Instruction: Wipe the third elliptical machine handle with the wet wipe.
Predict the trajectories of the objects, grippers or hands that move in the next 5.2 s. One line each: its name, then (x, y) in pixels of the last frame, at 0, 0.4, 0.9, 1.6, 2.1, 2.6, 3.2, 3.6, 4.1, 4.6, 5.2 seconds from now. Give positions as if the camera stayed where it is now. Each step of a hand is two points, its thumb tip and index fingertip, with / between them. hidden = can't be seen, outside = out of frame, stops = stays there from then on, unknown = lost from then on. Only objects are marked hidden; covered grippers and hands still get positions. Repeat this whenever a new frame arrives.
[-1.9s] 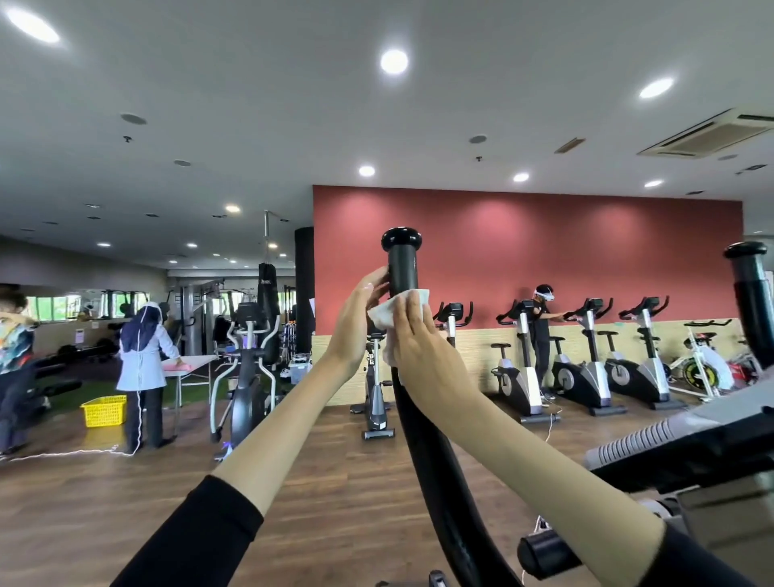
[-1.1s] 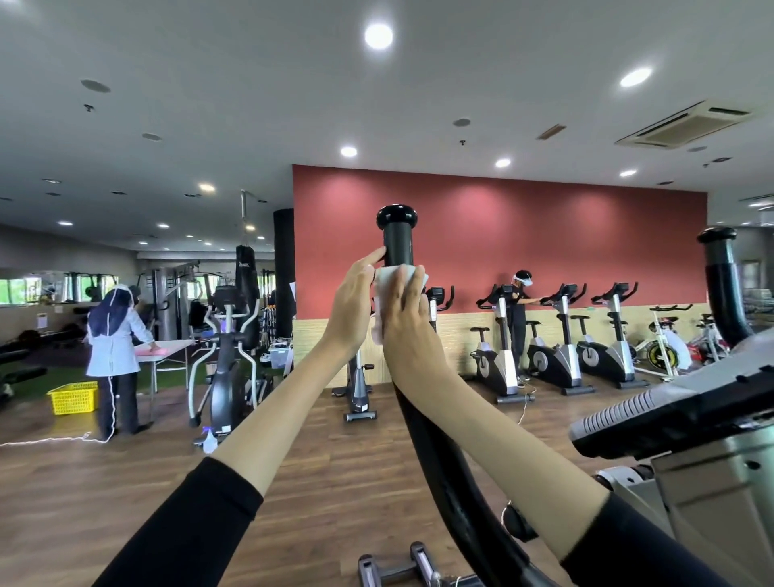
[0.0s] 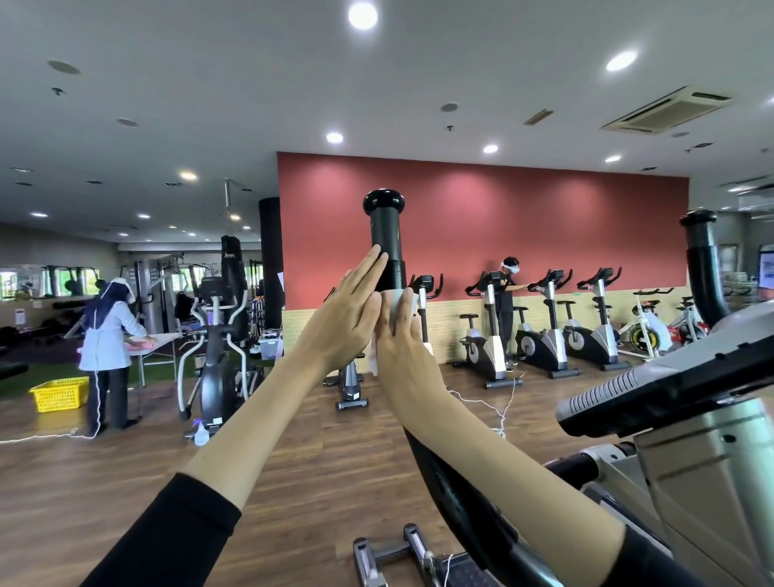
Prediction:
white wet wipe: (393, 305) (397, 285) (396, 309) (399, 333) (397, 379) (398, 370) (412, 421) (410, 393) (429, 440) (437, 440) (441, 445)
left hand: (374, 292)/(381, 254) (373, 294)/(380, 255) (374, 299)/(382, 259) (377, 327)/(388, 286) (378, 344)/(391, 300) (381, 339)/(393, 298) (392, 378)/(399, 331) (394, 396)/(395, 357) (406, 429)/(413, 382) (421, 446)/(421, 398) (428, 458)/(423, 406)
right hand: (391, 339)/(385, 290) (379, 349)/(386, 288) (396, 343)/(381, 294) (384, 366)/(384, 317) (403, 403)/(405, 340) (385, 441)/(405, 382) (421, 491)/(426, 425) (387, 467)/(414, 403) (432, 534)/(437, 452) (435, 525)/(429, 449) (437, 546)/(435, 455)

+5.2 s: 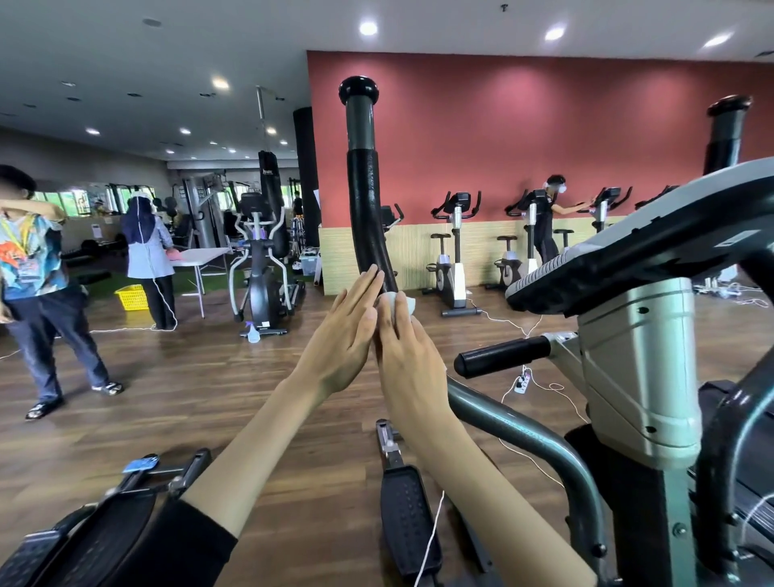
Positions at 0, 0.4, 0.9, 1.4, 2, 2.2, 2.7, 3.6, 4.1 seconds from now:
white wet wipe: (394, 306) (394, 341) (396, 340) (397, 338) (410, 365) (406, 364) (408, 369) (465, 404) (427, 383)
left hand: (372, 308)/(378, 274) (372, 322)/(378, 284) (374, 329)/(379, 288) (384, 342)/(385, 301) (385, 345)/(386, 301) (383, 348)/(384, 302) (385, 346)/(384, 302) (393, 356)/(389, 308) (400, 364)/(395, 310)
right hand: (385, 375)/(387, 312) (405, 385)/(403, 331) (398, 383)/(405, 327) (396, 372)/(409, 328) (415, 392)/(425, 345) (421, 394)/(421, 345) (419, 391)/(426, 348) (472, 421)/(478, 382) (432, 396)/(442, 360)

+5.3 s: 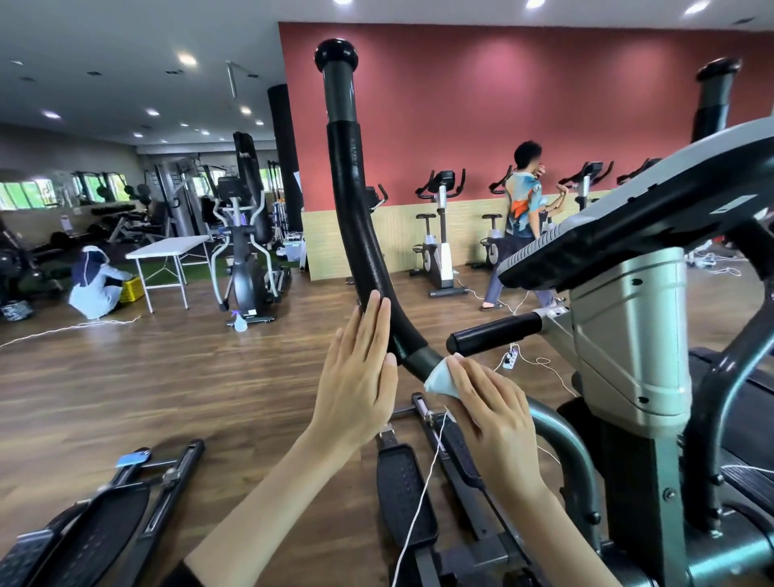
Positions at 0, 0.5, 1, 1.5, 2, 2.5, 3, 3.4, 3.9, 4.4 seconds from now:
white wet wipe: (441, 379) (431, 374) (496, 409) (454, 390) (497, 405) (470, 399) (500, 410) (491, 409) (563, 458) (550, 442)
left hand: (385, 353)/(383, 299) (402, 374)/(392, 322) (436, 408)/(431, 350) (434, 411)/(430, 351) (437, 414)/(433, 349) (442, 418)/(436, 351) (446, 431)/(443, 364) (475, 445)/(468, 378) (517, 467)/(512, 402) (532, 478)/(526, 411)
right hand: (450, 391)/(453, 356) (437, 391)/(442, 352) (514, 439)/(512, 388) (469, 406)/(462, 368) (513, 423)/(512, 387) (488, 414)/(484, 375) (525, 436)/(520, 391) (511, 429)/(505, 388) (567, 465)/(571, 422) (569, 461)/(561, 413)

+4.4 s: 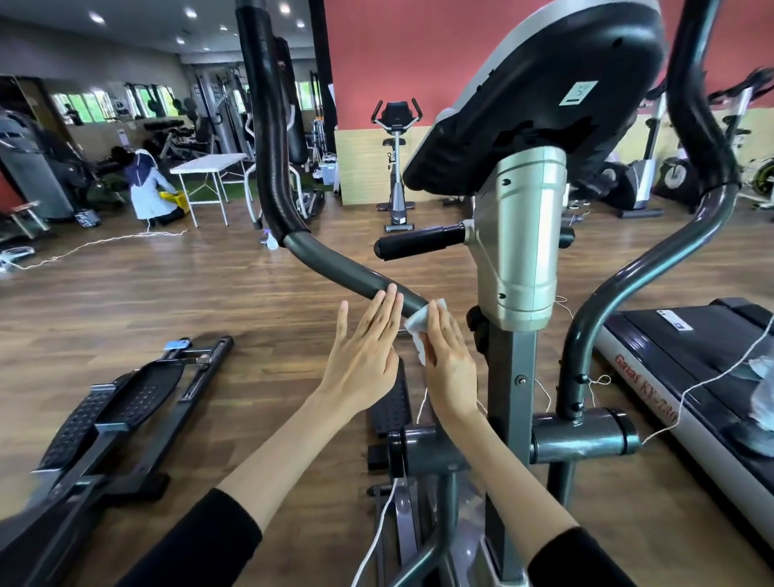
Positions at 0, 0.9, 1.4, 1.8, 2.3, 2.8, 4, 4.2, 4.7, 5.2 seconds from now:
white wet wipe: (420, 326) (436, 361) (442, 392) (440, 390) (440, 387) (441, 416) (457, 436) (461, 432) (441, 454) (419, 439)
left hand: (385, 346)/(393, 295) (396, 365)/(402, 316) (416, 443)/(416, 396) (413, 447)/(411, 403) (414, 446)/(412, 402) (416, 449)/(410, 407) (412, 450)/(412, 408) (411, 450)/(413, 408) (390, 451)/(390, 410) (380, 458)/(386, 411)
right hand: (431, 341)/(435, 304) (441, 365)/(459, 335) (445, 396)/(465, 367) (443, 397)/(463, 367) (443, 391)/(465, 363) (446, 425)/(467, 395) (465, 441)/(470, 434) (471, 462)/(472, 429) (457, 484)/(458, 443) (406, 453)/(412, 432)

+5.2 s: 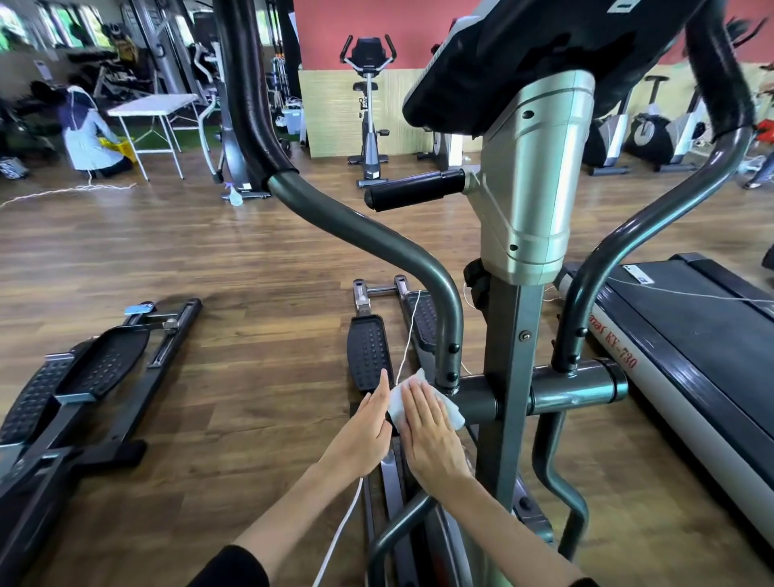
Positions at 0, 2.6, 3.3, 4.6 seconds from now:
white wet wipe: (417, 397) (442, 381) (444, 358) (446, 364)
left hand: (379, 417)/(383, 371) (394, 416)/(401, 371) (390, 301)/(395, 248) (382, 301)/(394, 243)
right hand: (406, 412)/(409, 390) (442, 391)/(450, 358) (456, 358)/(464, 326) (457, 354)/(456, 328)

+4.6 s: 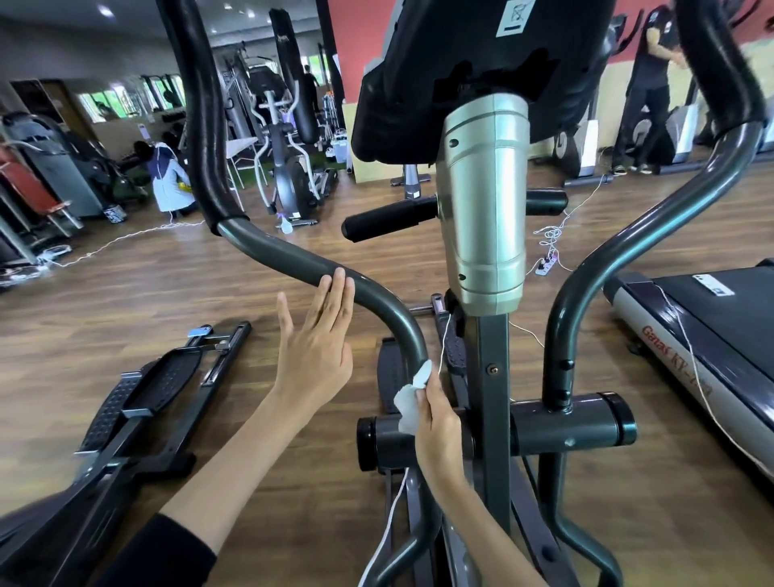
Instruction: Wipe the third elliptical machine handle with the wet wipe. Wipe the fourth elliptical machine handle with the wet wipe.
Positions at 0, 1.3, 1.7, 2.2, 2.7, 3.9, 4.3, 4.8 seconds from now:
white wet wipe: (412, 397) (416, 438) (391, 432) (390, 428) (421, 443) (299, 322) (282, 280) (273, 257)
left hand: (332, 335)/(343, 277) (357, 452)/(364, 407) (357, 451)/(364, 418) (349, 450)/(357, 403) (347, 456)/(352, 401) (272, 329)/(270, 306) (252, 286)/(253, 269) (243, 269)/(244, 252)
right hand: (422, 386)/(426, 359) (418, 473)/(438, 422) (381, 455)/(394, 421) (378, 446)/(385, 416) (424, 467)/(415, 431) (300, 325)/(299, 309) (285, 281)/(286, 267) (263, 269)/(269, 260)

